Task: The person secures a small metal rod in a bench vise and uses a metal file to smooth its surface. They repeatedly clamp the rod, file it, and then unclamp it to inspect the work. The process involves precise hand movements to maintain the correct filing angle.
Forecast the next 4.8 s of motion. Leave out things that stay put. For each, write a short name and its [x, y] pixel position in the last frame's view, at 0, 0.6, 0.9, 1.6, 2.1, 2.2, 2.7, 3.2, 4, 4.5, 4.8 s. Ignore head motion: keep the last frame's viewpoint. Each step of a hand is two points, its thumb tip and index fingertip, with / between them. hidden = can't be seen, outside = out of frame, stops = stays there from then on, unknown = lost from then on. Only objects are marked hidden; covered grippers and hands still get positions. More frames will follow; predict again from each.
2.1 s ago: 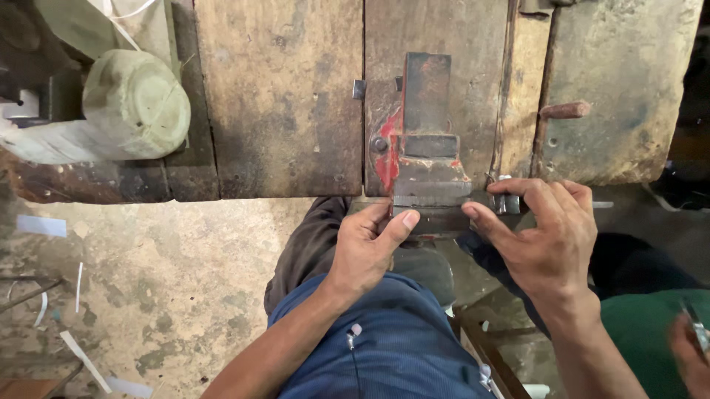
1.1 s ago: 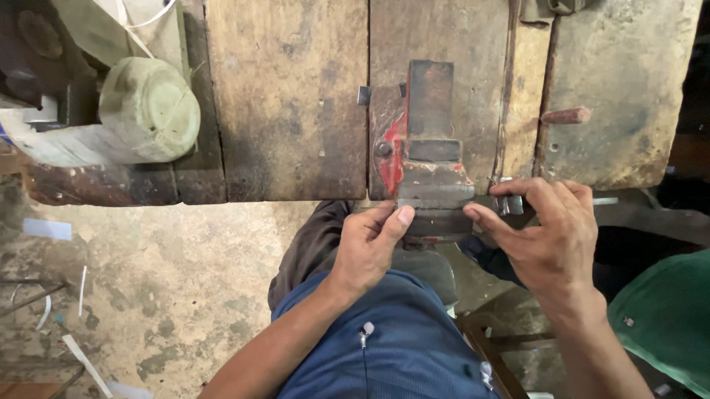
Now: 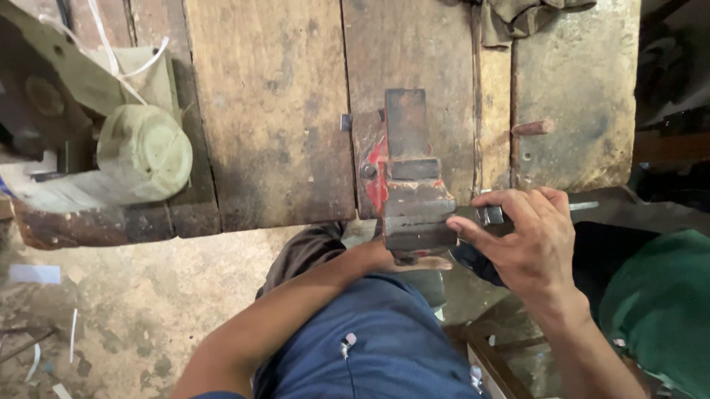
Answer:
left hand: [429, 269]/[427, 252] [381, 253]/[370, 257] [372, 244]/[371, 233] [382, 228]/[375, 226] [397, 258]/[398, 237] [398, 258]/[399, 246] [375, 269]/[370, 248] [420, 256]/[424, 242] [411, 259]/[409, 247] [360, 266]/[352, 249] [383, 260]/[375, 234]

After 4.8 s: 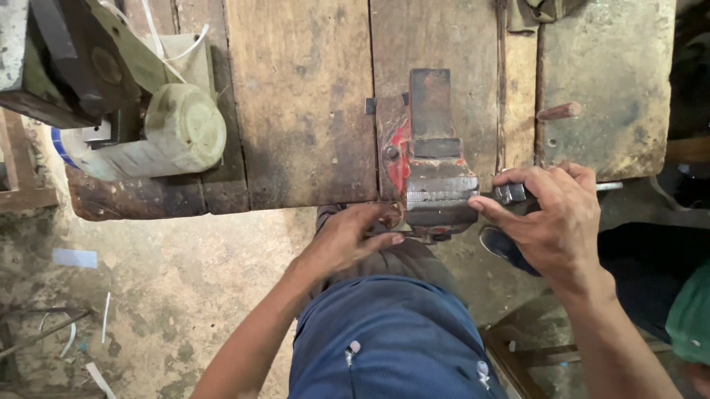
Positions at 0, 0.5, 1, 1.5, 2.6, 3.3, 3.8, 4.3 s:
metal file with reddish handle: [555, 113] [555, 113] [555, 113] [555, 113] [435, 223] [417, 241] [423, 229] [415, 244]
thin metal rod in steel hand clamp: [509, 193] [506, 190] [519, 193] [529, 194] [489, 186] stops
bench vise screw handle: [416, 236] [406, 234] [421, 240] [406, 237] hidden [382, 227] stops
left hand: [398, 237]/[391, 214] [405, 242]/[400, 234] [409, 233]/[381, 263] [397, 235]/[372, 259] [366, 218]/[371, 173] [387, 215]/[392, 200] stops
right hand: [472, 204]/[502, 182] [471, 201]/[498, 177] [478, 205]/[509, 182] [482, 205]/[516, 176] [439, 290]/[468, 259] [412, 296]/[426, 268] [418, 284]/[430, 255] [413, 289]/[422, 261]

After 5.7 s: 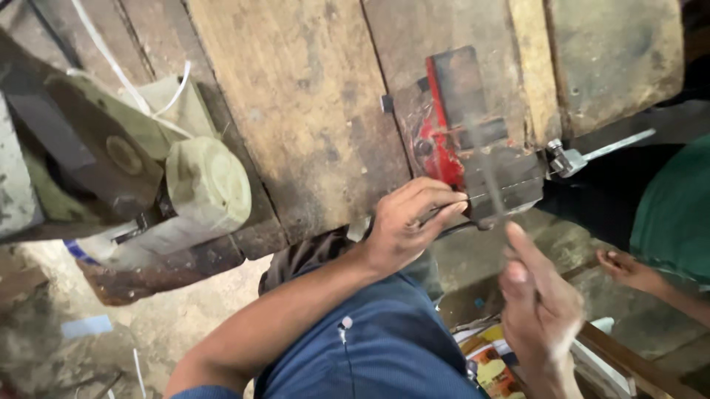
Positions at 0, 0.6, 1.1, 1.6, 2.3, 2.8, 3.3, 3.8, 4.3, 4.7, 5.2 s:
metal file with reddish handle: [497, 199] [492, 232] [501, 199] [506, 227] [499, 211] [510, 219] [507, 220] [486, 229] [495, 207] [491, 231] [477, 209]
right hand: [506, 258]/[513, 225] [512, 288]/[514, 258] [508, 259]/[512, 227] [518, 287]/[521, 257] [511, 270]/[516, 241] [530, 281]/[535, 250] [522, 289]/[525, 254] [504, 286]/[509, 256] [514, 259]/[518, 230] [505, 280]/[507, 251] [500, 275]/[503, 242]

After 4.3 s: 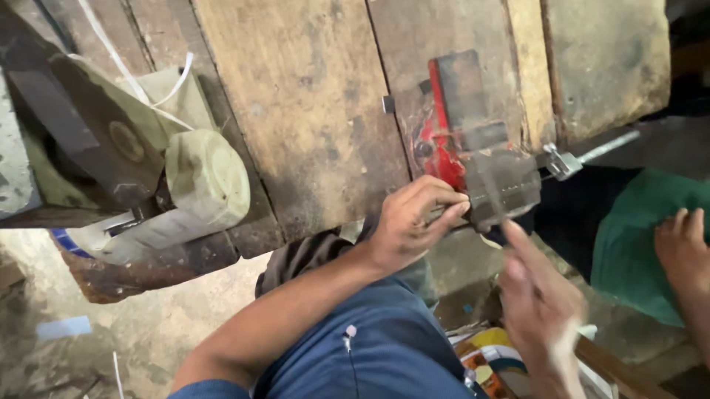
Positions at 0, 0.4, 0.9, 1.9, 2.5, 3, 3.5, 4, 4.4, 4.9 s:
metal file with reddish handle: [496, 205] [490, 230] [477, 207] [558, 16] [523, 35] stops
thin metal rod in steel hand clamp: [564, 165] [564, 165] [564, 165] [564, 165] [574, 153] [569, 155] [552, 260] [541, 263] [535, 265] [593, 219]
bench vise screw handle: [459, 228] [459, 228] [459, 228] [459, 228] [447, 225] hidden hidden hidden hidden [471, 236]
left hand: [467, 203]/[464, 191] [465, 205]/[460, 194] [463, 204]/[460, 194] [435, 235]/[428, 203] [471, 229]/[470, 215] [410, 215]/[410, 207] [508, 235]/[503, 176] [503, 230]/[508, 183] [499, 232]/[495, 178] [421, 229]/[409, 198]
right hand: [515, 256]/[520, 227] [504, 276]/[507, 248] [499, 272]/[503, 240] [575, 40]/[577, 5] [549, 180]/[528, 153] [541, 176]/[527, 147] [518, 231]/[494, 216] [513, 240]/[492, 221] [509, 240]/[487, 226] [547, 210]/[548, 174]

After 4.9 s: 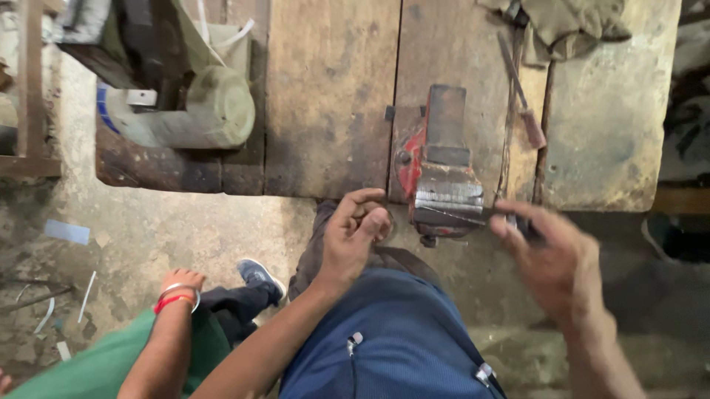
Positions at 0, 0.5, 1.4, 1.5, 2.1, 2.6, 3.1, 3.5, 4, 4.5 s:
thin metal rod in steel hand clamp: [513, 224] [498, 195] [499, 204] [500, 204] [500, 201] [500, 204] stops
left hand: [387, 215]/[388, 192] [439, 214]/[444, 206] [425, 208]/[437, 218] [427, 209]/[437, 219] [426, 208]/[431, 225] [424, 210]/[430, 222] [423, 211]/[427, 228] [409, 242]/[412, 228] [433, 208]/[436, 222] [431, 208]/[433, 225]
right hand: [494, 228]/[502, 199] [475, 208]/[493, 190] [476, 212]/[493, 193] stops

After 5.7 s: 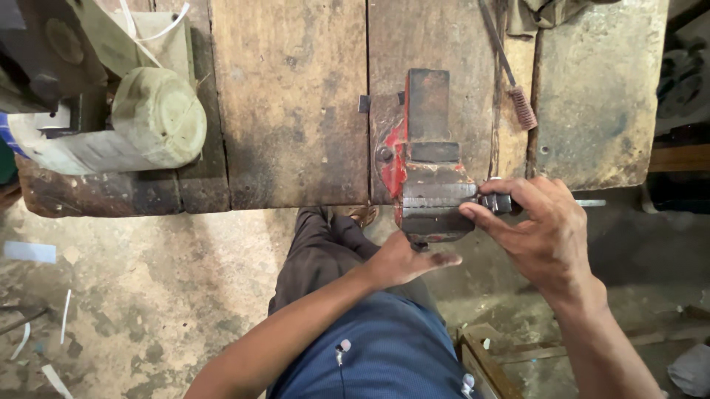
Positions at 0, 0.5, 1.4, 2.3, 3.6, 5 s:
thin metal rod in steel hand clamp: [496, 203] [505, 202] [544, 237] [549, 293] outside [571, 225]
bench vise screw handle: [418, 246] [444, 240] stops
left hand: [455, 262]/[456, 230] [391, 232]/[393, 206] [432, 178]/[439, 169] [586, 247]/[580, 239] unknown
right hand: [467, 208]/[488, 187] [471, 209]/[497, 187] [515, 242]/[559, 198] [498, 256]/[560, 217] [676, 362]/outside [543, 224]/[560, 202]

